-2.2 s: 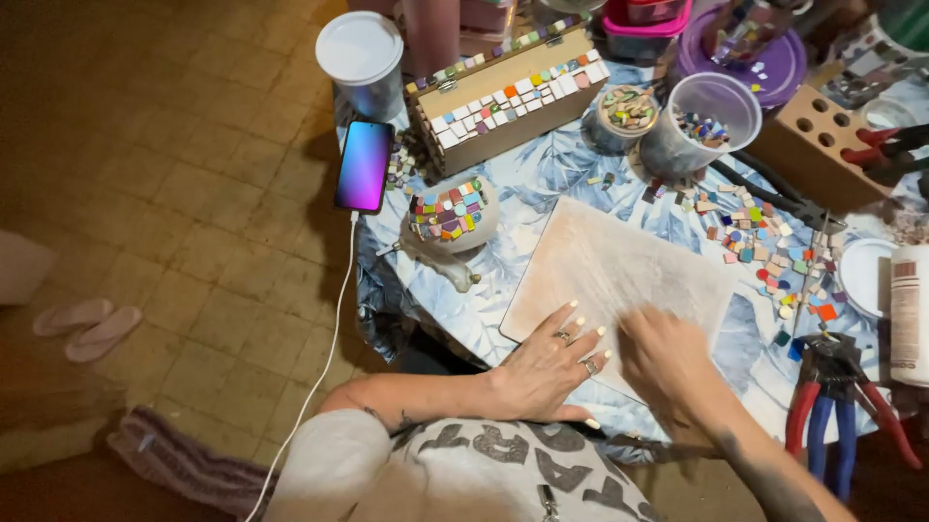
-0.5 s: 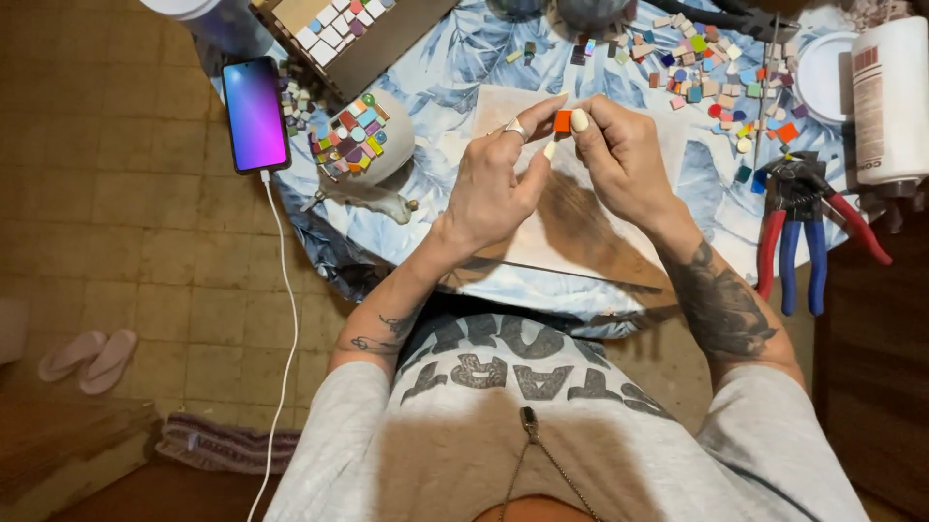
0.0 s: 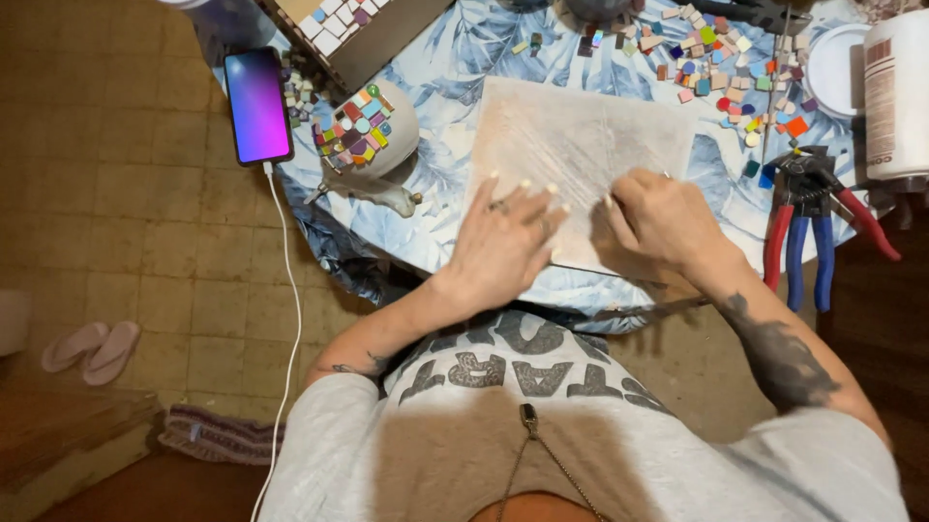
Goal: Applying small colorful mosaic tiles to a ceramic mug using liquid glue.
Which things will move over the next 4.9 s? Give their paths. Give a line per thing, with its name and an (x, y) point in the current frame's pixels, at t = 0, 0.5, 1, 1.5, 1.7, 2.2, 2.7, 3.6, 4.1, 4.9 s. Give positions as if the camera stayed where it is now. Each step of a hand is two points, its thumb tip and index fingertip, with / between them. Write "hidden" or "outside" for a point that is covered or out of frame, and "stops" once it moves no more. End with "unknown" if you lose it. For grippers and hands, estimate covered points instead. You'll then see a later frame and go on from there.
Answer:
small orange mosaic tile: hidden hidden hidden hidden hidden (593, 175) (580, 163) (572, 177) (570, 181) hidden
left hand: (555, 251)/(566, 212) (552, 283)/(561, 240) (549, 281)/(556, 237) (549, 286)/(554, 241) (549, 286)/(553, 242) (582, 216)/(571, 151) (560, 186)/(584, 136) (548, 191)/(574, 159) (555, 193)/(576, 164) (551, 299)/(565, 246)
right hand: (607, 205)/(624, 204) (629, 249)/(639, 253) (560, 175)/(567, 165) (518, 145)/(525, 140) (551, 179)/(558, 171) (609, 168)/(590, 186) (593, 158)/(572, 166) (584, 171)/(570, 183) (578, 180)/(571, 196) (521, 140)/(533, 140)

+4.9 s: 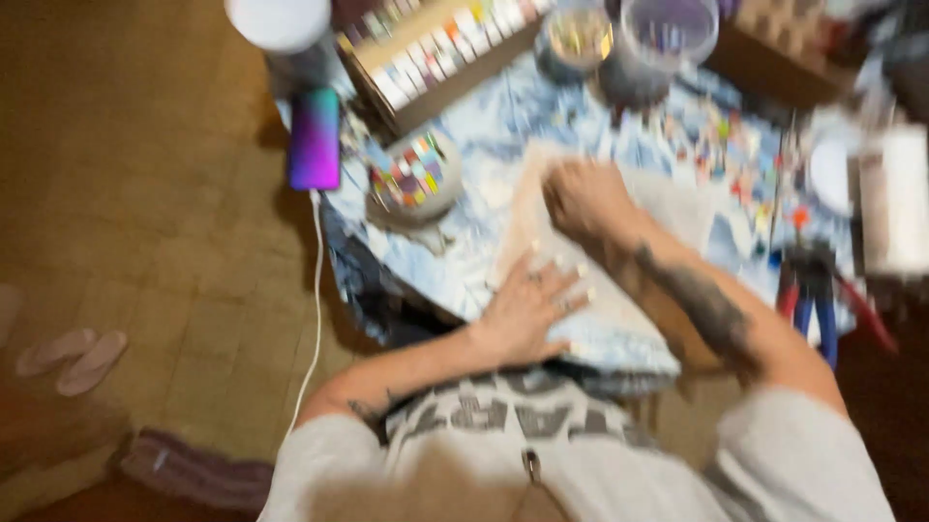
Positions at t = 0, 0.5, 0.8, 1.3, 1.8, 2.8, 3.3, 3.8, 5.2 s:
small orange mosaic tile: hidden hidden hidden hidden hidden (637, 241) (625, 230) (617, 242) hidden
left hand: (570, 345)/(588, 296) (572, 347)/(591, 297) (576, 354)/(587, 294) (579, 356)/(587, 297) (575, 359)/(588, 291) (606, 265)/(612, 240) (592, 239)/(632, 220) (604, 246)/(618, 231) (589, 352)/(601, 290)
right hand: (552, 196)/(563, 197) (608, 261)/(618, 255) (573, 223)/(579, 215) (574, 233)/(586, 225) (656, 320)/(670, 325) (650, 241)/(640, 264) (638, 225)/(620, 247) (631, 228)/(623, 251) (646, 310)/(656, 301)

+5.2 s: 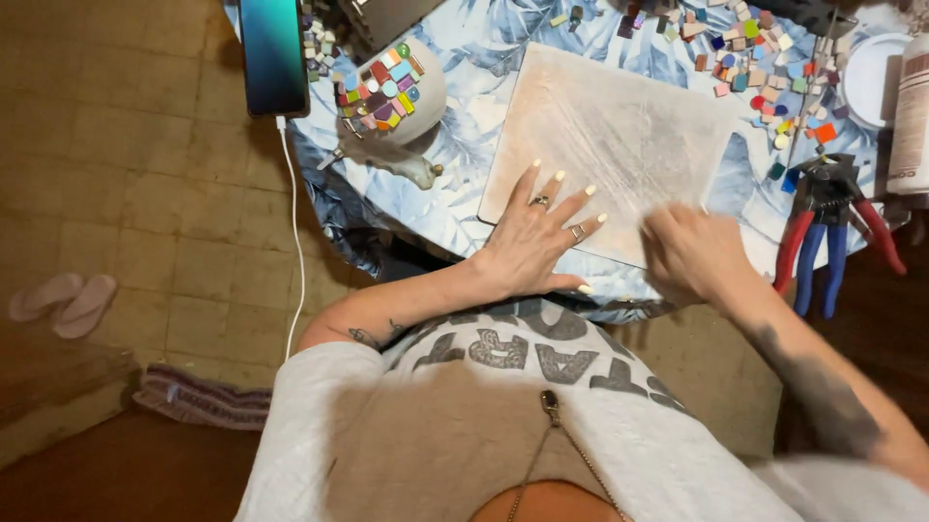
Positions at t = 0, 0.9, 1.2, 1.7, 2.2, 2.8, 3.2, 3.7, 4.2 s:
left hand: (586, 287)/(600, 221) (586, 292)/(603, 217) (588, 291)/(600, 221) (587, 300)/(598, 220) (588, 300)/(600, 217) (588, 302)/(600, 218) (586, 303)/(602, 223) (593, 177)/(619, 117) (604, 183)/(623, 135)
right hand: (648, 241)/(658, 231) (667, 249)/(681, 259) (550, 112)/(562, 107) (661, 245)/(669, 241) (632, 203)/(634, 189) (565, 114)/(570, 103) (691, 240)/(699, 235) (638, 154)/(630, 181) (634, 153)/(618, 173)

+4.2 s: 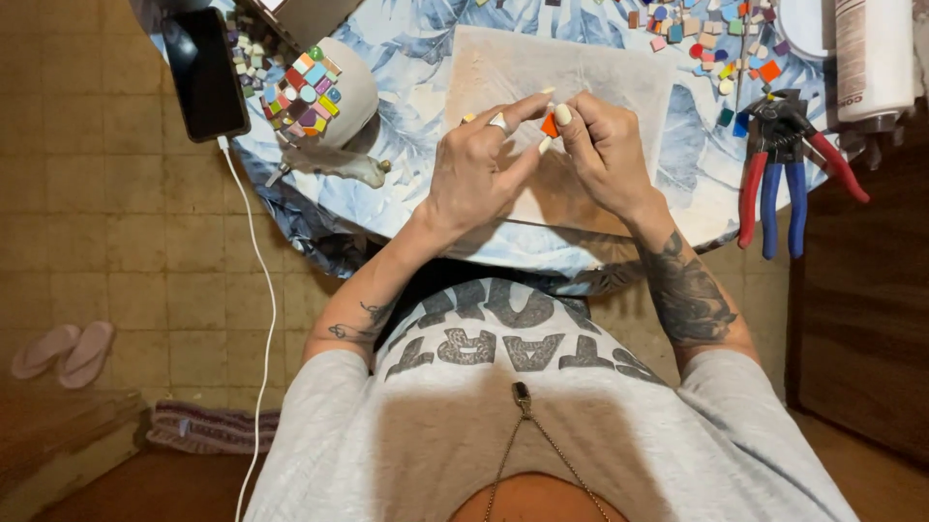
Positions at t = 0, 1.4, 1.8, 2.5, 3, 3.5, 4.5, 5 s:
left hand: (540, 145)/(545, 93) (543, 252)/(547, 175) (544, 253)/(548, 177) (544, 253)/(548, 178) (543, 255)/(552, 172) (545, 259)/(553, 174) (546, 257)/(548, 175) (544, 262)/(546, 177)
right hand: (560, 110)/(553, 134) (623, 213)/(621, 203) (478, 84)/(483, 78) (490, 108)/(496, 102) (585, 183)/(590, 172) (617, 196)/(623, 187) (545, 142)/(554, 137) (626, 208)/(628, 202)

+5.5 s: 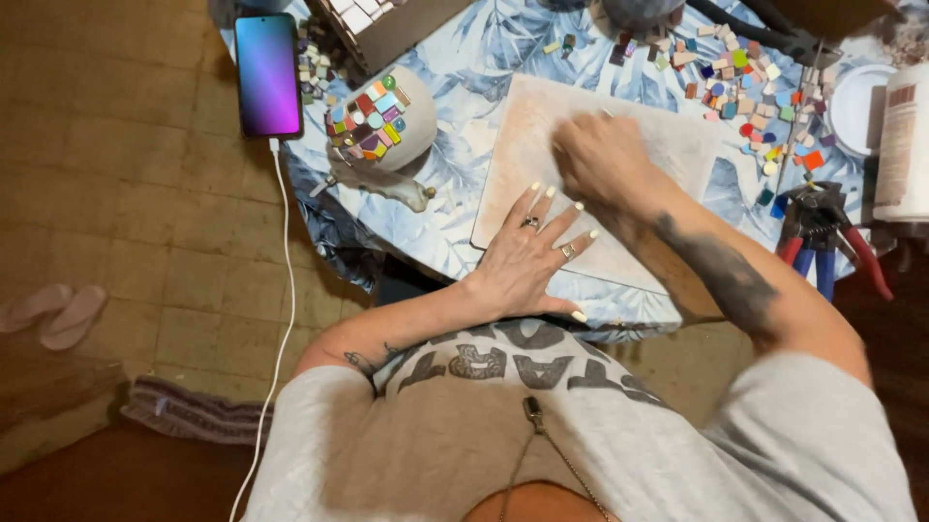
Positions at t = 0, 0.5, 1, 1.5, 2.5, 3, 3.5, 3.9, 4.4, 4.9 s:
small orange mosaic tile: hidden hidden hidden (588, 201) (588, 201) (575, 214) (559, 203) (612, 208) (618, 186) (616, 191)
left hand: (580, 318)/(593, 237) (576, 316)/(590, 235) (582, 308)/(595, 233) (579, 220)/(600, 179) (577, 228)/(593, 189) (578, 224)/(583, 211) (557, 205)/(560, 201) (617, 213)/(612, 209) (614, 196)/(623, 169) (612, 203)/(620, 178)
right hand: (560, 155)/(569, 152) (561, 159)/(566, 154) (679, 268)/(710, 280) (602, 195)/(593, 225) (580, 202)/(575, 218) (592, 212)/(568, 230) (582, 235)/(557, 245) (796, 250)/(829, 238) (771, 286)/(883, 231) (769, 275)/(848, 249)

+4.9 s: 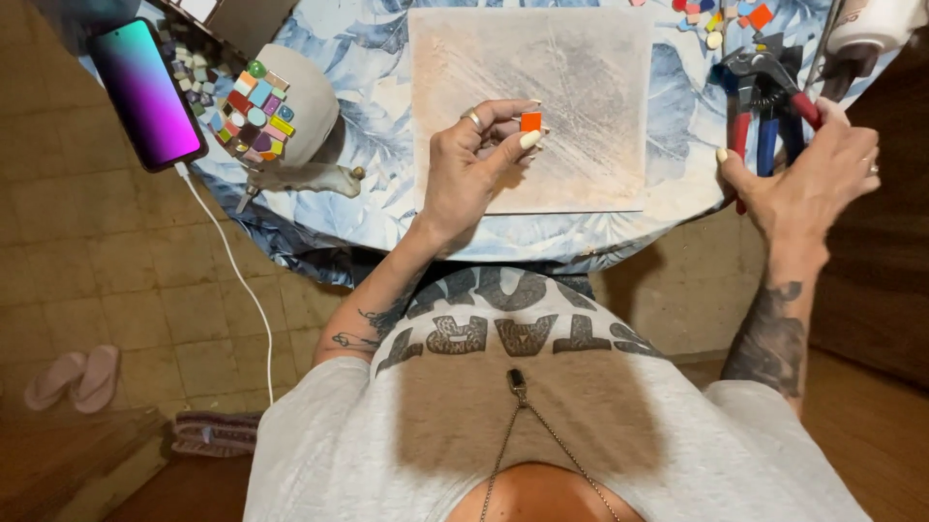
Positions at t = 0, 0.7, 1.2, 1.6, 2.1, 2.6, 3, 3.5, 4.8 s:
small orange mosaic tile: (531, 122) (499, 119) (455, 140) (454, 132) (474, 125) (479, 133) (480, 135) (478, 138) outside
red-handled tile nippers: (769, 101) (741, 103) (744, 96) (723, 100) (731, 109) (722, 115) (721, 117) (712, 117) outside
left hand: (530, 136)/(532, 105) (493, 131)/(496, 102) (454, 146)/(457, 136) (447, 140)/(453, 121) (466, 133)/(470, 116) (466, 140)/(474, 119) (467, 141)/(475, 122) (465, 143)/(473, 125) outside
right hand: (733, 160)/(811, 109) (689, 127)/(684, 99) (693, 115)/(725, 94) (679, 127)/(725, 100) (684, 128)/(741, 88) (675, 129)/(722, 94) (674, 132)/(724, 96) (669, 139)/(721, 98) (606, 15)/outside

